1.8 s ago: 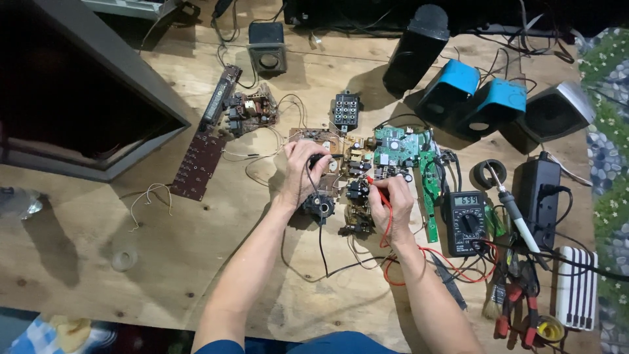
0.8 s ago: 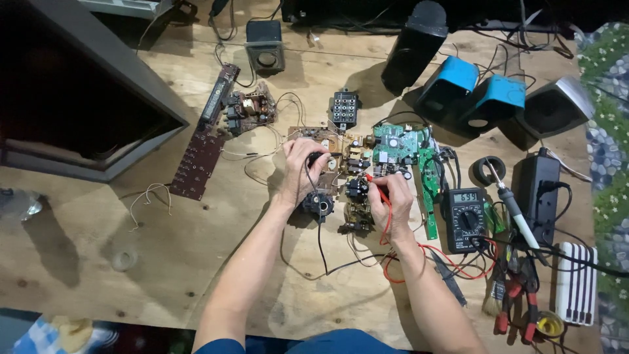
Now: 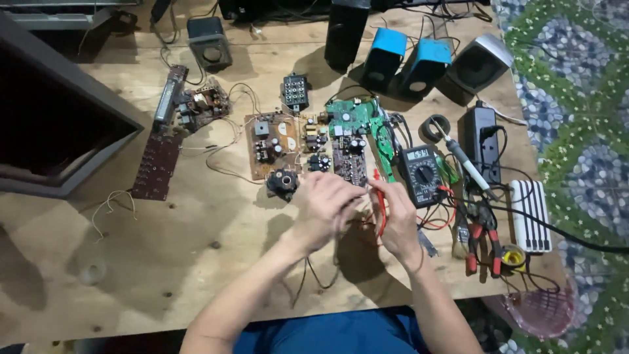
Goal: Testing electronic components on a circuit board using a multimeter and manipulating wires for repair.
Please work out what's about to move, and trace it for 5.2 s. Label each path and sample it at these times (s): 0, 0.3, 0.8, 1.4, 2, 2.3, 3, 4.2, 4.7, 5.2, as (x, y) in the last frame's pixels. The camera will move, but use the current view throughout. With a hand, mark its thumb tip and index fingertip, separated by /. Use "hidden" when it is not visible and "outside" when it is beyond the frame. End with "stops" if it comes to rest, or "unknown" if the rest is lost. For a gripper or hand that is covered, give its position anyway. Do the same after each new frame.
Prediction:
red multimeter probe: (379, 194) (411, 209) (456, 179) (412, 187) (406, 200) stops
black multimeter probe: (351, 198) (409, 218) (461, 201) (422, 195) (410, 194) (409, 193) hidden hidden hidden hidden
left hand: (363, 198)/(364, 194) (408, 218)/(413, 209) (426, 269)/(414, 230) (423, 268)/(415, 250) (419, 260)/(405, 223) (397, 233)/(383, 205) (375, 214)/(372, 206) (370, 210)/(369, 205) stops
right hand: (373, 193)/(369, 182) (421, 216)/(409, 200) (459, 204)/(461, 188) (410, 203)/(416, 182) (416, 205)/(419, 191) (434, 148)/(437, 141) (388, 136)/(400, 130) (376, 128)/(382, 121) (378, 121)/(381, 125) (378, 120)/(381, 126)

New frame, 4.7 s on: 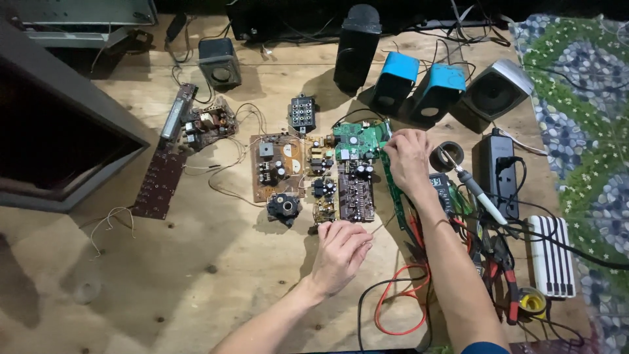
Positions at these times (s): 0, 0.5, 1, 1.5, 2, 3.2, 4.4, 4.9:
left hand: (371, 243)/(370, 238) (372, 242)/(372, 237) (353, 231)/(356, 225) (283, 181)/(283, 176) (295, 172)/(295, 170) (271, 147)/(270, 141) (271, 129)/(269, 130) (285, 144)/(282, 143)
right hand: (386, 146)/(389, 151) (386, 146)/(389, 152) (383, 150)/(390, 145) (336, 175)/(341, 176) (331, 173)/(334, 168) (306, 173)/(312, 167) (305, 147)/(306, 145) (301, 151)/(301, 148)

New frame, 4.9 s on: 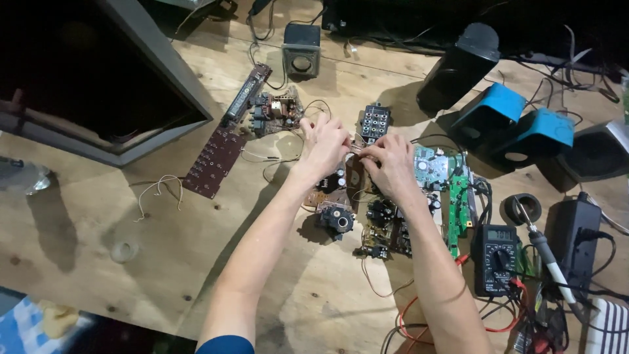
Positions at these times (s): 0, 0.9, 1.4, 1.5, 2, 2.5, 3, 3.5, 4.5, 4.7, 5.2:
thin orange and white wire pair: (264, 172) (264, 172) (264, 172) (264, 172) (261, 189) (265, 197) (264, 205) (269, 194) (242, 274) (261, 202) (264, 193)
left hand: (347, 151)/(345, 150) (309, 156)/(307, 150) (297, 149)/(299, 137) (294, 145)/(296, 132) (269, 151)/(271, 150) (275, 168)/(270, 166) (275, 160)/(272, 160) (277, 124)/(279, 128) (320, 144)/(315, 143) (285, 169)/(281, 175) (279, 178)/(279, 172)
right hand: (363, 163)/(364, 160) (364, 162)/(364, 159) (364, 160)/(364, 159) (363, 161)/(362, 159) (363, 160)/(363, 158) (364, 160)/(362, 158) (365, 159)/(362, 157) (365, 159)/(364, 158) (320, 161)/(316, 154) (317, 144)/(313, 141) (322, 140)/(326, 122)

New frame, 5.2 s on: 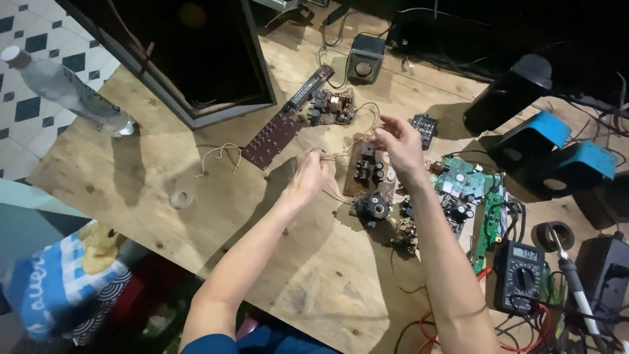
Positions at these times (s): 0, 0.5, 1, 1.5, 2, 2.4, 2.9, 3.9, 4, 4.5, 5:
brown circuit board with heatsink: (371, 170) (369, 172) (372, 170) (376, 169) (380, 159) stops
thin orange and white wire pair: (328, 157) (327, 158) (315, 193) (320, 177) (370, 167) (395, 157) (393, 158) (391, 159) (393, 159) (388, 163) (383, 166)
left hand: (325, 164)/(326, 160) (316, 163)/(324, 155) (301, 188)/(302, 194) (307, 180)/(314, 177) (359, 182)/(366, 168) (396, 175)/(391, 167) (392, 168)/(388, 165) (386, 167)/(381, 166) (387, 167)/(381, 166) (354, 115)/(356, 112) (344, 94)/(346, 92)
right hand: (377, 131)/(382, 117) (354, 160)/(357, 146) (365, 155)/(372, 149) (368, 168)/(353, 142) (389, 163)/(380, 159) (402, 154)/(402, 153) (398, 153)/(397, 155) (400, 154)/(392, 166) (405, 151)/(395, 162) (401, 155)/(395, 163) (397, 157)/(391, 163)

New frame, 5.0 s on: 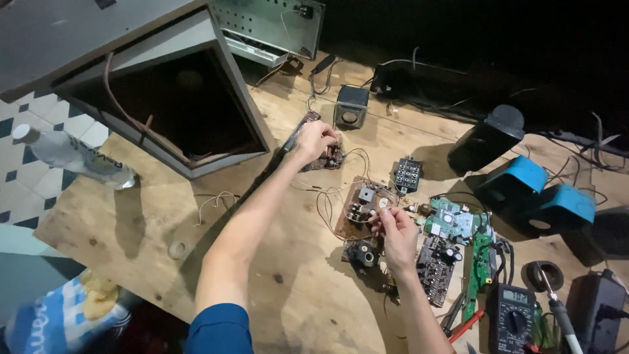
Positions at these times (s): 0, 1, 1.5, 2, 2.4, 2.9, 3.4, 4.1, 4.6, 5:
thin orange and white wire pair: (371, 218) (371, 217) (372, 218) (377, 209) (381, 208) (400, 212) stops
left hand: (335, 140)/(336, 139) (336, 143)/(337, 141) (347, 162)/(345, 155) (374, 207)/(376, 202) (379, 206)/(381, 202) (373, 197)/(374, 192) (388, 216)/(392, 207) (387, 212)/(387, 209) (386, 216)/(391, 209) (391, 218)/(396, 216)
right hand: (386, 208)/(380, 213) (381, 207)/(376, 213) (381, 208)/(377, 214) (381, 211)/(377, 215) (384, 209)/(379, 214) (412, 208)/(402, 213) (399, 207)/(391, 211) (406, 207)/(398, 210) (394, 210)/(394, 206) (398, 210)/(397, 208)

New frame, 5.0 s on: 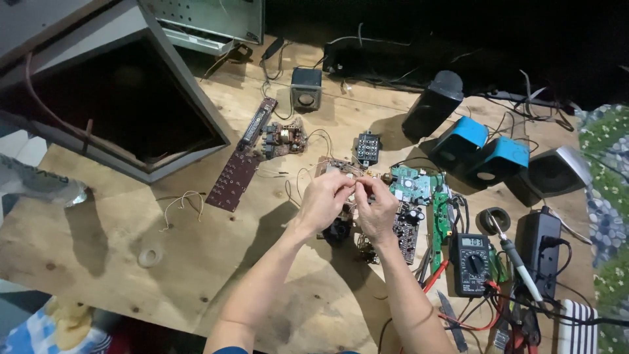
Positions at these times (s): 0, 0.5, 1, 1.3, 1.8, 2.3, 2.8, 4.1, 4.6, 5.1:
right hand: (358, 181)/(356, 179) (369, 181)/(363, 182) (358, 184)/(354, 182) (360, 186)/(355, 184) (356, 184)/(353, 183) (375, 178)/(369, 180) (361, 181)/(358, 179) (363, 184)/(362, 184) (359, 184)/(355, 184) (362, 181)/(357, 179)

